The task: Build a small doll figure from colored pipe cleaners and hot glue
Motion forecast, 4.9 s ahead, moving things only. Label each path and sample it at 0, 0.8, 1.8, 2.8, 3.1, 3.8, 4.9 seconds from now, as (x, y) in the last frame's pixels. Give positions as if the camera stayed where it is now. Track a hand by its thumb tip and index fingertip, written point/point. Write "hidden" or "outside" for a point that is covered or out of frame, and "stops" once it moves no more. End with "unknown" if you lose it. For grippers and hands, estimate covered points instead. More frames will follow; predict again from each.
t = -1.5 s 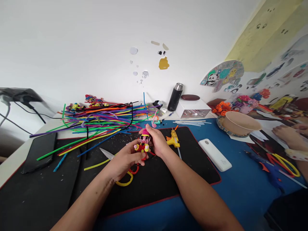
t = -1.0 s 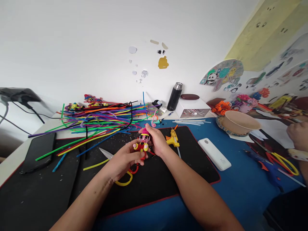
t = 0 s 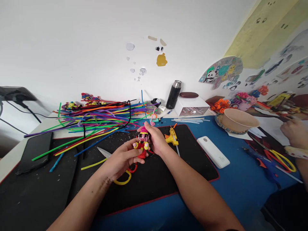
pipe cleaner doll with pink hat: (142, 142) (141, 143) (139, 139) (109, 124) (118, 127) (105, 124) (117, 125)
bent black pipe cleaner: (130, 112) (130, 112) (130, 112) (129, 111) (130, 111) (140, 123) (146, 152)
left hand: (146, 151)/(146, 140) (147, 151)/(147, 142) (139, 146)/(140, 134) (110, 125)/(113, 124) (115, 128)/(120, 125) (107, 126)/(110, 124) (122, 130)/(122, 128)
right hand: (144, 121)/(138, 130) (144, 121)/(138, 131) (146, 120)/(139, 129) (128, 105)/(131, 106) (128, 105)/(130, 106) (135, 102)/(138, 113) (127, 138)/(128, 145)

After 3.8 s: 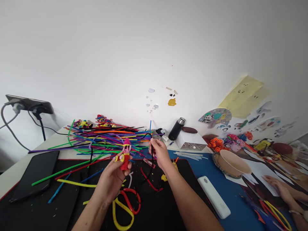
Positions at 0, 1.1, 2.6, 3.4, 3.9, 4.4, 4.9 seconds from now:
pipe cleaner doll with pink hat: (125, 155) (132, 156) (132, 157) (131, 158) (114, 151) (110, 160) (136, 174)
bent black pipe cleaner: (153, 157) (156, 190) (150, 196) (143, 190) (153, 194) (137, 135) (132, 140)
left hand: (128, 159)/(127, 155) (136, 163)/(134, 159) (136, 161)/(131, 159) (135, 161)/(132, 161) (117, 155)/(114, 154) (111, 164)/(112, 167) (138, 178)/(136, 174)
right hand: (151, 137)/(150, 146) (144, 174)/(140, 180) (132, 184)/(133, 187) (134, 178)/(137, 188) (138, 167)/(135, 173) (136, 124)/(134, 126) (148, 157)/(145, 163)

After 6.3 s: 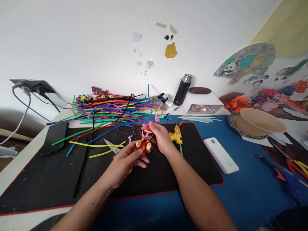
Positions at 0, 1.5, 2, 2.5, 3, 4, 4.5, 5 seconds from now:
pipe cleaner doll with pink hat: (145, 141) (144, 144) (144, 145) stops
left hand: (146, 149)/(147, 147) (145, 152)/(145, 149) (145, 153)/(145, 148) (145, 152)/(145, 152) (145, 152)/(144, 150) (148, 153)/(146, 150) (147, 154)/(144, 152) (148, 155)/(144, 152)
right hand: (149, 120)/(142, 129) (146, 122)/(140, 132) (145, 123)/(140, 132) (145, 123)/(139, 133) (144, 124)/(138, 134) stops

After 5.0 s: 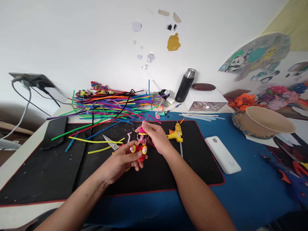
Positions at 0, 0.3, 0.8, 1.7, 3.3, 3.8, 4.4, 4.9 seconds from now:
pipe cleaner doll with pink hat: (141, 144) (140, 144) (141, 144) (140, 144) (140, 143) (139, 139) (129, 133) (124, 137)
straight black pipe cleaner: (80, 166) (80, 166) (80, 166) (80, 166) (32, 155) (106, 134) (103, 126) (106, 129)
left hand: (146, 153)/(142, 150) (145, 153)/(142, 150) (145, 152)/(143, 150) (144, 152)/(143, 151) (49, 145)/(61, 130) (108, 135)/(107, 138) (104, 125)/(104, 128) (107, 126)/(108, 129)
right hand: (141, 122)/(136, 132) (141, 122)/(136, 132) (141, 121)/(136, 132) (141, 122)/(137, 132) (140, 122)/(137, 132) (143, 119)/(139, 128) (125, 115)/(127, 125) (118, 122)/(123, 129)

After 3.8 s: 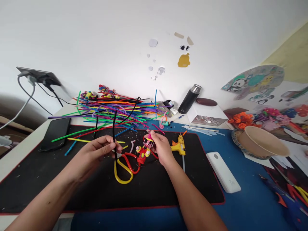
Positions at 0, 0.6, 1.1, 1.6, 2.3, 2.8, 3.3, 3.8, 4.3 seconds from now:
pipe cleaner doll with pink hat: (145, 150) (133, 141) (127, 144) (130, 142) stops
straight black pipe cleaner: (115, 142) (111, 133) (113, 137) (110, 135) (119, 156) (123, 162) (126, 155) (127, 149) (128, 147)
left hand: (117, 144)/(114, 147) (114, 133)/(111, 136) (115, 134)/(114, 136) (115, 137)/(114, 140) (119, 154)/(120, 153) (113, 163)/(119, 156) (117, 156)/(120, 156) (118, 149)/(119, 150) (119, 148)/(119, 150)
right hand: (151, 129)/(144, 138) (132, 123)/(131, 133) (123, 129)/(127, 136) (132, 126)/(131, 131) (128, 163)/(127, 169) (130, 165)/(128, 170) (132, 158)/(128, 157) (136, 149)/(134, 153) (137, 146)/(136, 150)

